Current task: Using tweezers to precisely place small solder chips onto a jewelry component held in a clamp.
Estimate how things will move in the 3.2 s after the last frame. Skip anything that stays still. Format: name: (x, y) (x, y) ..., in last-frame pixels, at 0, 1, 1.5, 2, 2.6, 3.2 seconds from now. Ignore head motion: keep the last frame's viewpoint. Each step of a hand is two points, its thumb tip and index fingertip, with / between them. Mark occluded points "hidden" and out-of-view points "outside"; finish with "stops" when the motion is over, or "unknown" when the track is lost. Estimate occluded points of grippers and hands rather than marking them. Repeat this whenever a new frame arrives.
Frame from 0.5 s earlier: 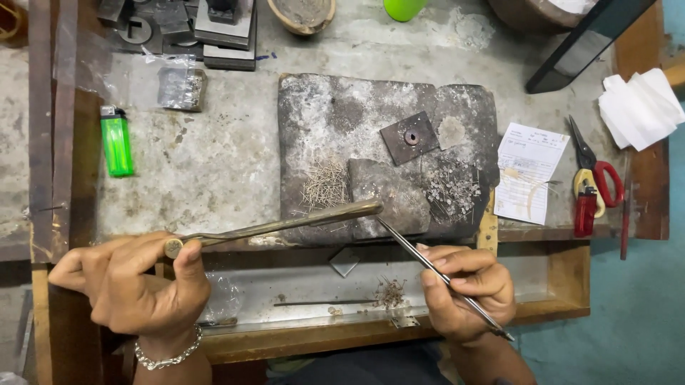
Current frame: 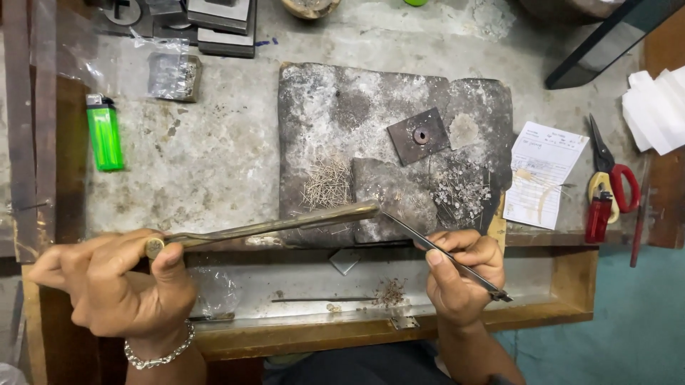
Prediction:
metal tweezers: (446, 257) (446, 254) (445, 253) (444, 253) (469, 249) (467, 247)
right hand: (435, 255)/(459, 259) (436, 254)/(459, 256) (434, 253)/(457, 256) (433, 254)/(455, 255) (464, 249)/(487, 253) (458, 248)/(483, 254)

